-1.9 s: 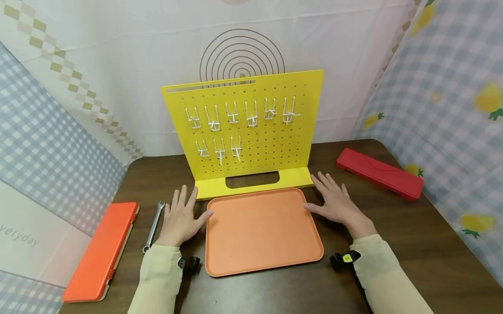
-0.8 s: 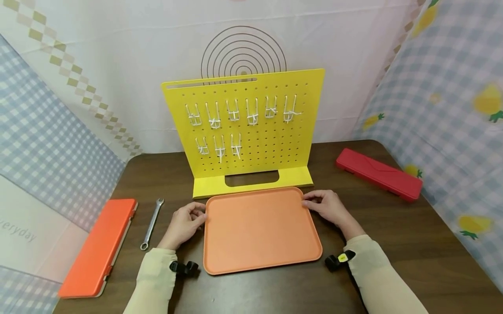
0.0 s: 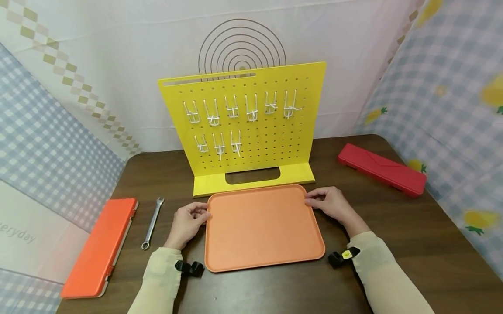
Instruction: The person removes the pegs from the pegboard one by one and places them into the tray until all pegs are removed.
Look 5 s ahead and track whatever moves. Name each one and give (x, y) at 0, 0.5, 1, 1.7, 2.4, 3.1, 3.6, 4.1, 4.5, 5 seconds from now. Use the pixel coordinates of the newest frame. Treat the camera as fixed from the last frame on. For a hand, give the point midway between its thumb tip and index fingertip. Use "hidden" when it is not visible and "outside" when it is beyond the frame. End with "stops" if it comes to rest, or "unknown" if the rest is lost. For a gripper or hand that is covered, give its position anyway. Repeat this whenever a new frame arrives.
white wire peg hook: (202, 145) (202, 145) (202, 145) (202, 145) (202, 145) (202, 145) (202, 145) (202, 151) (213, 159) (242, 175)
left hand: (212, 210) (212, 209) (202, 195) (200, 161) (206, 148) (206, 147) (206, 148) (208, 156) (215, 169) (239, 183)

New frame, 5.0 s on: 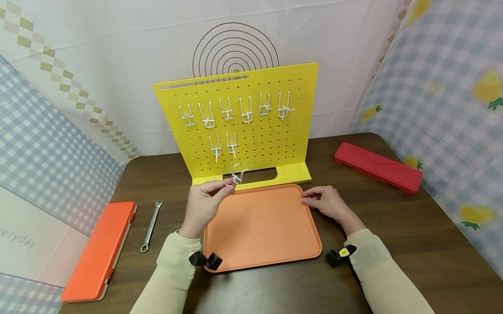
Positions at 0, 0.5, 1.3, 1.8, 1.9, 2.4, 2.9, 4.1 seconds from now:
white wire peg hook: (237, 176) (271, 188) (287, 195) (290, 199) stops
left hand: (235, 184) (270, 193) (290, 192) (294, 193) stops

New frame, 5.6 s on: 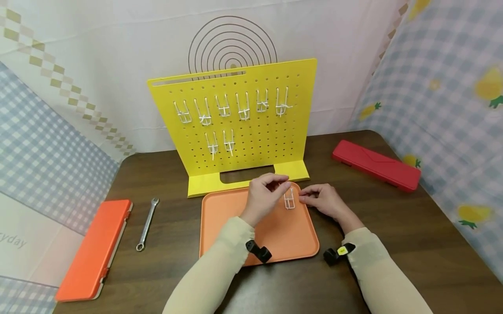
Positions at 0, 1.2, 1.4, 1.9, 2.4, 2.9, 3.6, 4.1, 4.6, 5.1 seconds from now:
white wire peg hook: (182, 113) (182, 113) (182, 113) (182, 113) (183, 113) (182, 112) (182, 112) (179, 116) (194, 160) (219, 176)
left hand: (291, 181) (194, 133) (188, 126) (184, 114) (187, 113) (188, 114) (187, 113) (183, 119) (191, 158) (217, 172)

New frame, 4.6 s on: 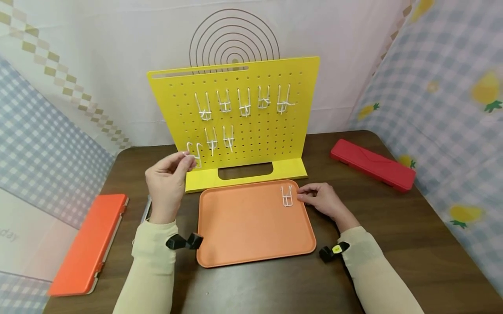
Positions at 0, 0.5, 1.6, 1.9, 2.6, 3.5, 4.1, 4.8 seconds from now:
white wire peg hook: (194, 155) (219, 172) (262, 188) (267, 187) (271, 195) stops
left hand: (192, 154) (218, 168) (267, 180) (273, 181) (275, 187) (278, 189) stops

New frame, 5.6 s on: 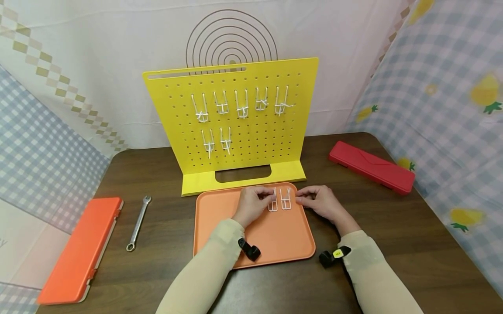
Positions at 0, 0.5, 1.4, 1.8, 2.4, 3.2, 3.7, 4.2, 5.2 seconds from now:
left hand: (278, 194) (271, 185) (206, 160) (205, 151) (212, 147) stops

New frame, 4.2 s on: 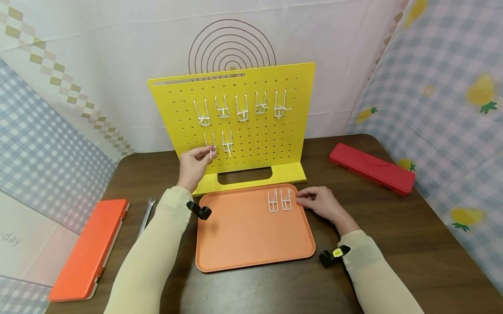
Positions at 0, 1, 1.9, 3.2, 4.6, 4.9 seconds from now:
white wire peg hook: (210, 147) (209, 148) (213, 169) (253, 203) (256, 206) (258, 207)
left hand: (217, 149) (216, 151) (215, 173) (256, 194) (261, 202) (261, 204)

